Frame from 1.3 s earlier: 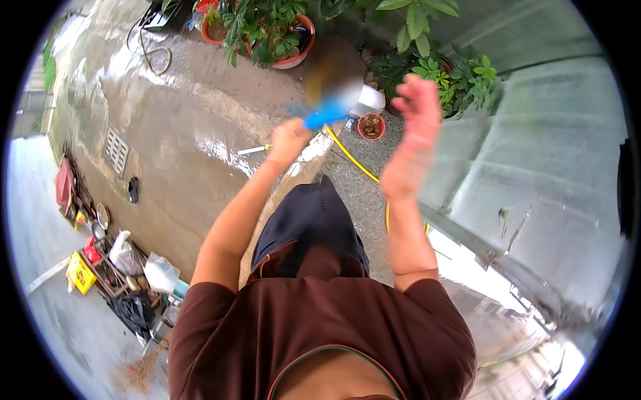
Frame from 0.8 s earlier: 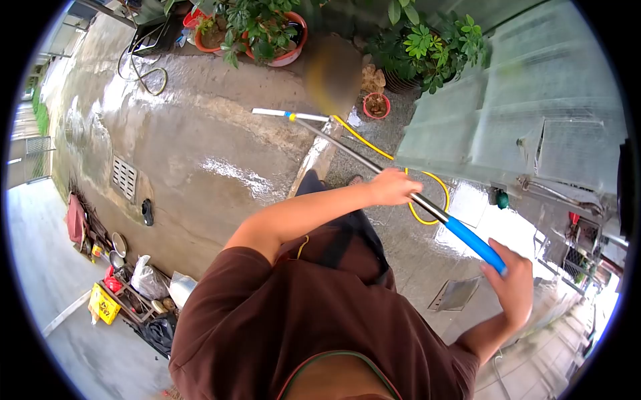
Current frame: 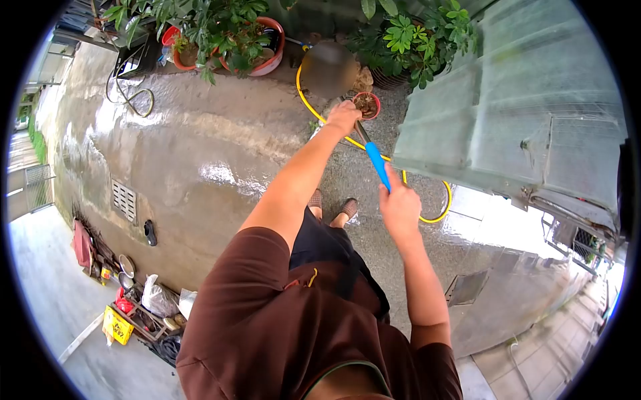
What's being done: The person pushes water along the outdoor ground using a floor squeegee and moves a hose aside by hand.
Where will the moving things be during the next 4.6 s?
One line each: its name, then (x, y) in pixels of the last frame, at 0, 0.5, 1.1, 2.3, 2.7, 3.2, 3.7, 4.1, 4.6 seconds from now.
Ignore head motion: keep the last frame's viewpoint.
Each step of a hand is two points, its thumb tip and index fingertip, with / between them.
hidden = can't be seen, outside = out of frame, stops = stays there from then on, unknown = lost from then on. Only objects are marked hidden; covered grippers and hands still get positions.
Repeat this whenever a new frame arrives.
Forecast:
floor squeegee with metal pole and blue grip: (359, 128) (337, 142) (350, 142) (336, 196) (352, 209) (347, 240) (327, 238) (308, 247) (314, 236)
left hand: (352, 127)/(358, 119) (344, 172)/(347, 171) (356, 175)/(361, 174) (360, 230)/(362, 230) (386, 229)/(379, 228) (378, 249)/(375, 250) (353, 247)/(354, 248) (343, 252)/(341, 252) (348, 252)/(347, 253)
right hand: (383, 189)/(391, 164) (365, 249)/(375, 222) (374, 255)/(383, 232) (392, 313)/(397, 289) (405, 318)/(410, 295) (408, 332)/(409, 311) (391, 312)/(388, 292) (386, 317)/(382, 300) (385, 317)/(383, 295)

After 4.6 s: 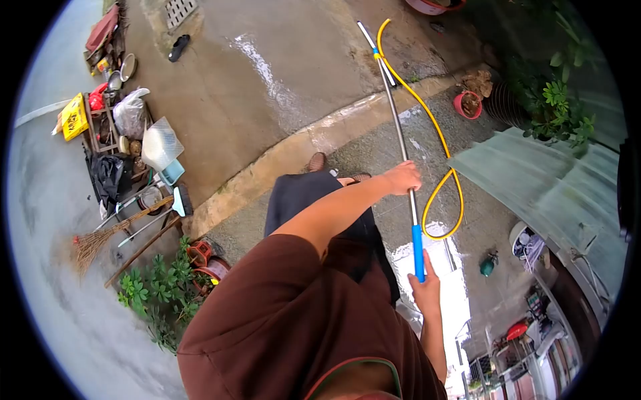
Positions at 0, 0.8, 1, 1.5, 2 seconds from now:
floor squeegee with metal pole and blue grip: (403, 148) (379, 149) (349, 149) (355, 146) (284, 147)
left hand: (411, 190)/(411, 190) (389, 192)/(386, 186) (359, 192)/(358, 188) (374, 189)/(372, 185) (322, 176)/(321, 174)
right hand: (413, 279)/(425, 255) (375, 280)/(392, 252) (363, 277)/(374, 249) (359, 284)/(378, 253) (340, 265)/(344, 230)

